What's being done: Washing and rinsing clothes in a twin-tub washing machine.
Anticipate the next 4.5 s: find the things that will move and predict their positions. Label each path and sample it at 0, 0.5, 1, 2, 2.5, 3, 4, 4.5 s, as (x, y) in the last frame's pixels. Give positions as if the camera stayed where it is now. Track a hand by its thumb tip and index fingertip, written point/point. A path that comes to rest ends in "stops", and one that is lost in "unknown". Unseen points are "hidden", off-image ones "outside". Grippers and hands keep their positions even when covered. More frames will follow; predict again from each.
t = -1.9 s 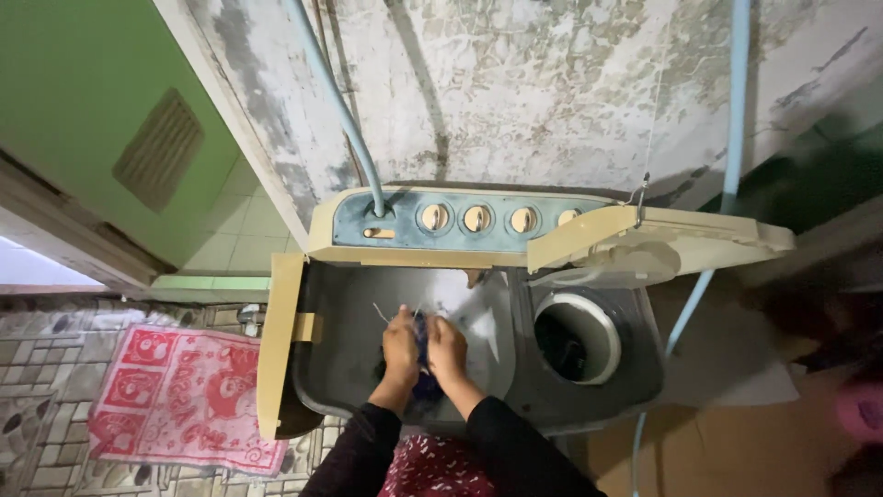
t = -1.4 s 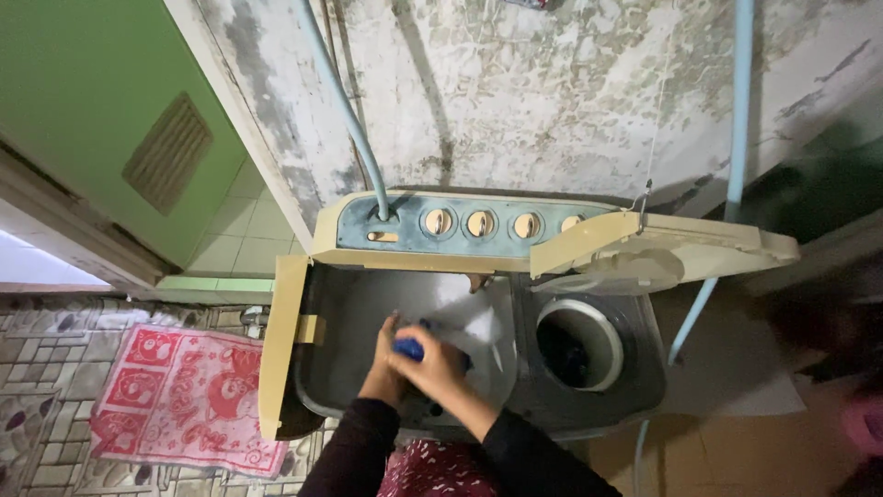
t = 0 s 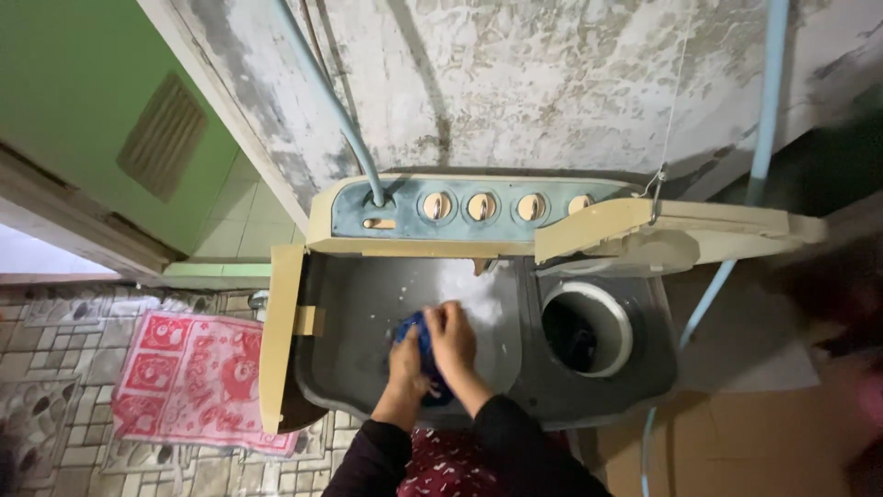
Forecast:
royal blue garment: (424, 353) (430, 359) (413, 359) (429, 371) (408, 348) (425, 350) (407, 333) (445, 345)
left hand: (412, 325)/(422, 324) (409, 308)/(397, 308) (412, 312)/(425, 309) (408, 322)/(419, 320) (388, 339)/(386, 324) (403, 307)/(419, 317) (388, 321)/(414, 320) (418, 347)/(436, 345)
right hand: (423, 314)/(437, 316) (442, 298)/(429, 299) (406, 312)/(409, 316) (400, 314)/(416, 308) (378, 346)/(390, 338) (430, 314)/(432, 317) (408, 329)/(401, 315) (473, 338)/(463, 302)

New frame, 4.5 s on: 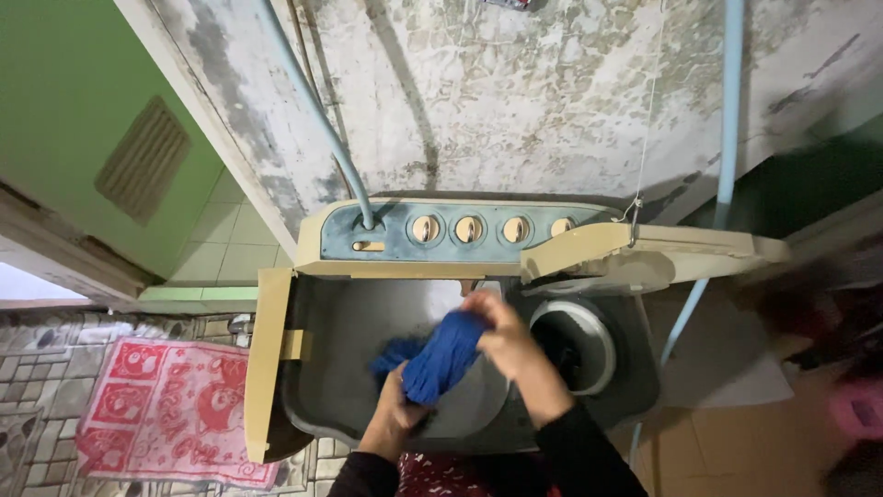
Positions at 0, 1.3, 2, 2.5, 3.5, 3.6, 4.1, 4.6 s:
royal blue garment: (441, 356) (439, 330) (455, 340) (460, 328) (591, 332) (584, 326) (559, 337) (559, 337)
left hand: (413, 359)/(431, 357) (469, 356)/(438, 325) (413, 339)/(453, 340) (488, 357)/(456, 309) (403, 371)/(390, 360) (405, 381)/(395, 373) (387, 390)/(378, 377) (377, 408)/(357, 380)
right hand: (471, 348)/(461, 313) (428, 301)/(430, 291) (480, 278)/(466, 282) (417, 283)/(425, 283) (631, 322)/(617, 332) (612, 331)/(608, 334) (493, 337)/(491, 331) (423, 362)/(414, 356)

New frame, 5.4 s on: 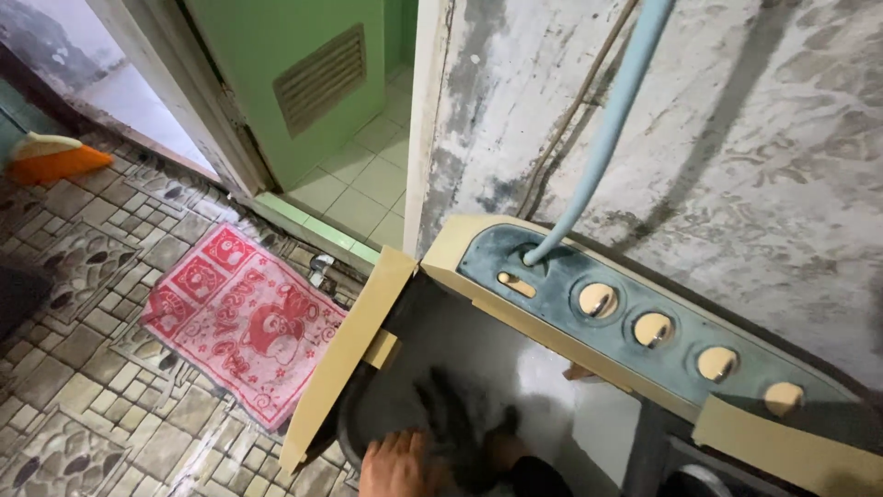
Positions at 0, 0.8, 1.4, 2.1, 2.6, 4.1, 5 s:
lime green garment: hidden (505, 430) (517, 431) (516, 409) (525, 430) (529, 427) (503, 436)
left hand: (438, 465)/(421, 432) (488, 383)/(509, 398) (510, 368)/(519, 379) (501, 359)/(517, 374) (514, 381)/(507, 375) (486, 402)/(498, 404) (497, 397)/(511, 405)
right hand: (475, 434)/(472, 421) (513, 445)/(514, 422) (530, 405)/(537, 407) (516, 410)/(524, 402) (532, 385)/(524, 374) (500, 423)/(509, 454) (509, 428)/(517, 410)

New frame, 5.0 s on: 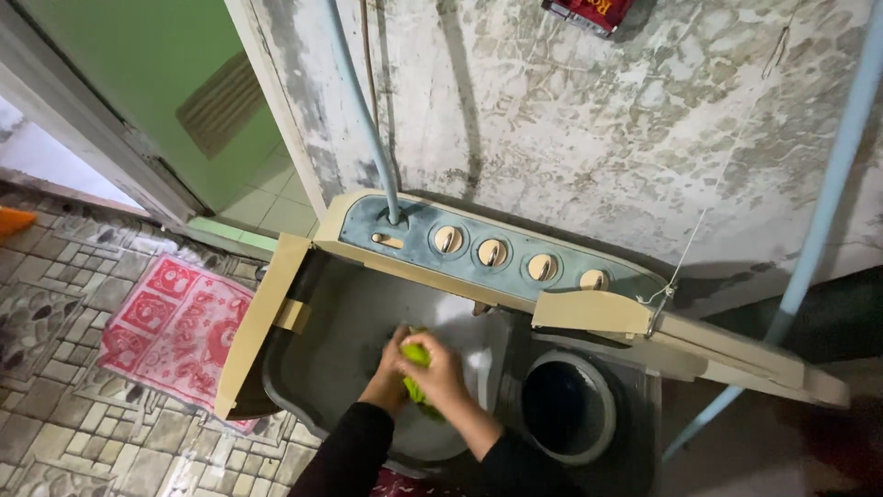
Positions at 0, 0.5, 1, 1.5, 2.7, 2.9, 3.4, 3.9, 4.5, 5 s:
lime green garment: (417, 370) (441, 357) (427, 366) (425, 350) (405, 371) (424, 363) (437, 368) (435, 355) (416, 330) (430, 364)
left hand: (419, 347)/(434, 352) (434, 347)/(426, 331) (414, 326)/(425, 335) (407, 328)/(406, 337) (399, 331)/(422, 339) (411, 332)/(428, 337) (409, 344)/(449, 335) (458, 390)/(457, 349) (440, 372)/(420, 361) (415, 344)/(448, 344)
right hand: (402, 353)/(409, 340) (432, 326)/(428, 307) (427, 325)/(438, 320) (410, 330)/(420, 331) (404, 390)/(397, 351) (420, 390)/(411, 352) (478, 325)/(442, 319) (426, 328)/(416, 275) (404, 333)/(416, 313) (466, 304)/(428, 294)

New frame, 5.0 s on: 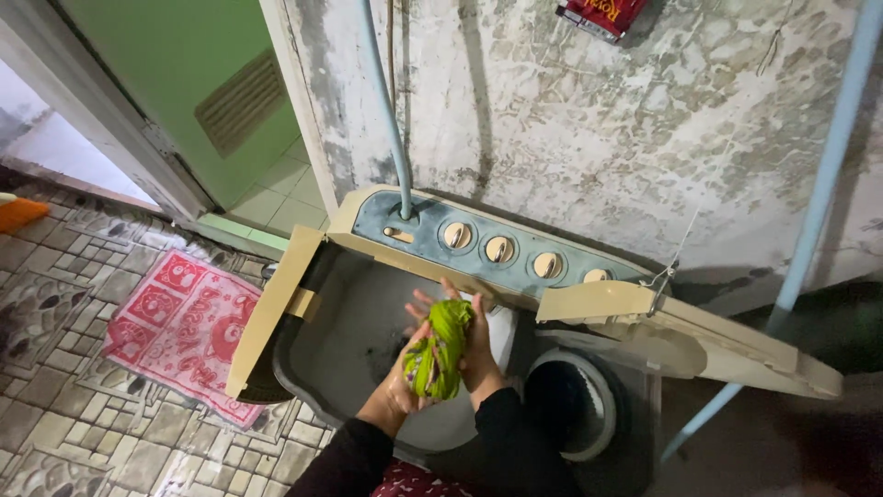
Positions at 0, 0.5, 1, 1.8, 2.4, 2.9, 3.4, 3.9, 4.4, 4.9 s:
lime green garment: (440, 349) (440, 326) (433, 370) (548, 434) (572, 415) hidden hidden hidden hidden hidden
left hand: (426, 330)/(457, 332) (457, 357)/(438, 330) (427, 389)/(427, 357) (390, 398)/(386, 377) (388, 400)/(391, 391) (359, 427)/(361, 418) (383, 400)/(384, 381) (388, 386)/(386, 373) (362, 376)/(357, 356) (359, 365)/(352, 363)
right hand: (478, 292)/(441, 282) (429, 289)/(437, 283) (447, 361)/(450, 343) (563, 416)/(575, 398) (549, 405)/(553, 382) (544, 400)/(548, 391) (551, 412)/(552, 404) (407, 350)/(403, 335) (460, 378)/(463, 373) (446, 370)/(455, 370)

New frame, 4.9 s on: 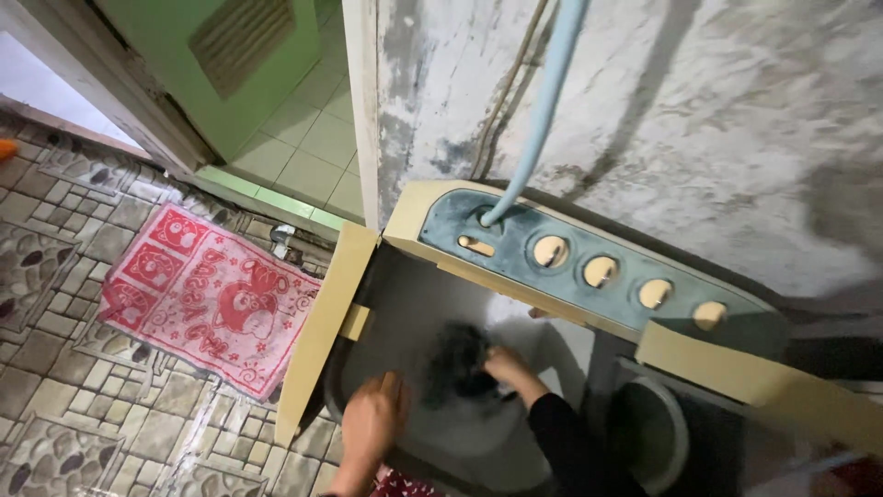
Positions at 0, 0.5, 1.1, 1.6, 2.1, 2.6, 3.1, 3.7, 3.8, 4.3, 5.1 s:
pale teal garment: (476, 378) (481, 381) (462, 349) (468, 369) (474, 375) (478, 355) (508, 381) (483, 381) (485, 382) (505, 375) (477, 378)
left hand: (406, 387)/(396, 382) (477, 352)/(497, 368) (456, 342)/(459, 343) (452, 339)/(475, 348) (443, 336)/(437, 341) (441, 324)/(439, 319) (459, 360)/(459, 341) (479, 369)/(486, 365) (475, 376)/(479, 371) (444, 382)/(417, 377) (439, 350)/(438, 347)
right hand: (480, 365)/(488, 363) (484, 398)/(482, 394) (471, 334)/(469, 340) (463, 362)/(461, 359) (487, 350)/(490, 341) (517, 364)/(518, 347) (537, 342)/(532, 337) (507, 359)/(510, 363) (519, 351)/(519, 356) (574, 333)/(556, 329) (512, 367)/(508, 341)

